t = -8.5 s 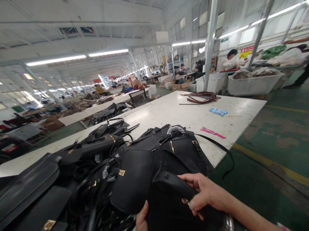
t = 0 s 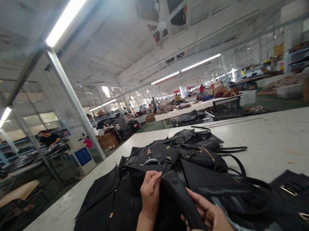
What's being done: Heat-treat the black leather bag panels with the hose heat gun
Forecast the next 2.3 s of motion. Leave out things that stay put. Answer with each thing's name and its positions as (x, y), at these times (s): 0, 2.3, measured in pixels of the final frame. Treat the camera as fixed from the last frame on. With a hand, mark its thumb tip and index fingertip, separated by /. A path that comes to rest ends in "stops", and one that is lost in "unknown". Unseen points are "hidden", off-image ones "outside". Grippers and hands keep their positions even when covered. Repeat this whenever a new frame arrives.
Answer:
black leather bag panel with clasp: (198, 192) (201, 202)
left hand: (159, 179)/(164, 174) (163, 212)/(166, 212)

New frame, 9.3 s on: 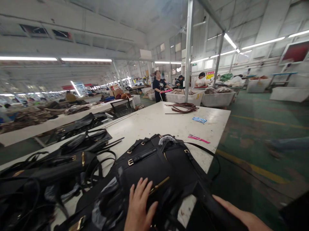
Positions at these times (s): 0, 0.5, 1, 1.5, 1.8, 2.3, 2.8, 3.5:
black hose heat gun: hidden (197, 181) (210, 188) (184, 167) (194, 174) (189, 191) (178, 199) (131, 192)
black leather bag panel with zipper: (142, 180) (143, 180) (154, 206) (156, 205) (156, 206) (158, 214) (158, 214) (166, 224)
left hand: (150, 200)/(151, 181) (162, 196)/(167, 184) (178, 218)/(179, 200) (177, 197)/(172, 181) (176, 198)/(173, 181) (186, 184)/(187, 182) (183, 199)/(180, 188) outside

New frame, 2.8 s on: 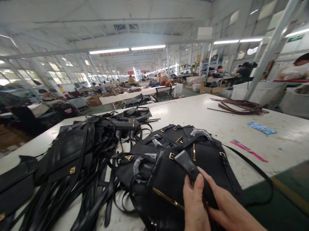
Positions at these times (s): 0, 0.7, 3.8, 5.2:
black hose heat gun: (195, 176) (159, 152) (245, 218) (164, 207)
black leather bag panel with zipper: (171, 183) (178, 190) (147, 187) (150, 191)
left hand: (200, 178)/(200, 171) (172, 220)/(171, 198) (164, 208)/(167, 195) outside
right hand: (210, 203)/(198, 169) (161, 160)/(155, 142) outside/(233, 200) (171, 230)/(162, 197)

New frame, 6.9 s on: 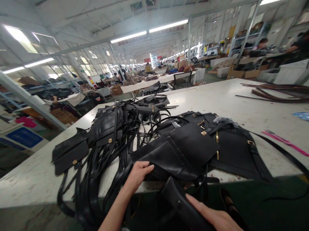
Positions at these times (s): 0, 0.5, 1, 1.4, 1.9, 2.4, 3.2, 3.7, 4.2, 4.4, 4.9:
black hose heat gun: hidden (178, 195) (178, 191) (173, 188) (158, 165) (188, 154) (189, 148) (244, 140) (256, 177) (235, 186) (190, 178)
black leather bag panel with zipper: hidden (174, 154) (174, 159) (175, 162) (175, 165) (173, 163) (184, 160) (175, 139) (158, 158) (155, 162) (153, 165)

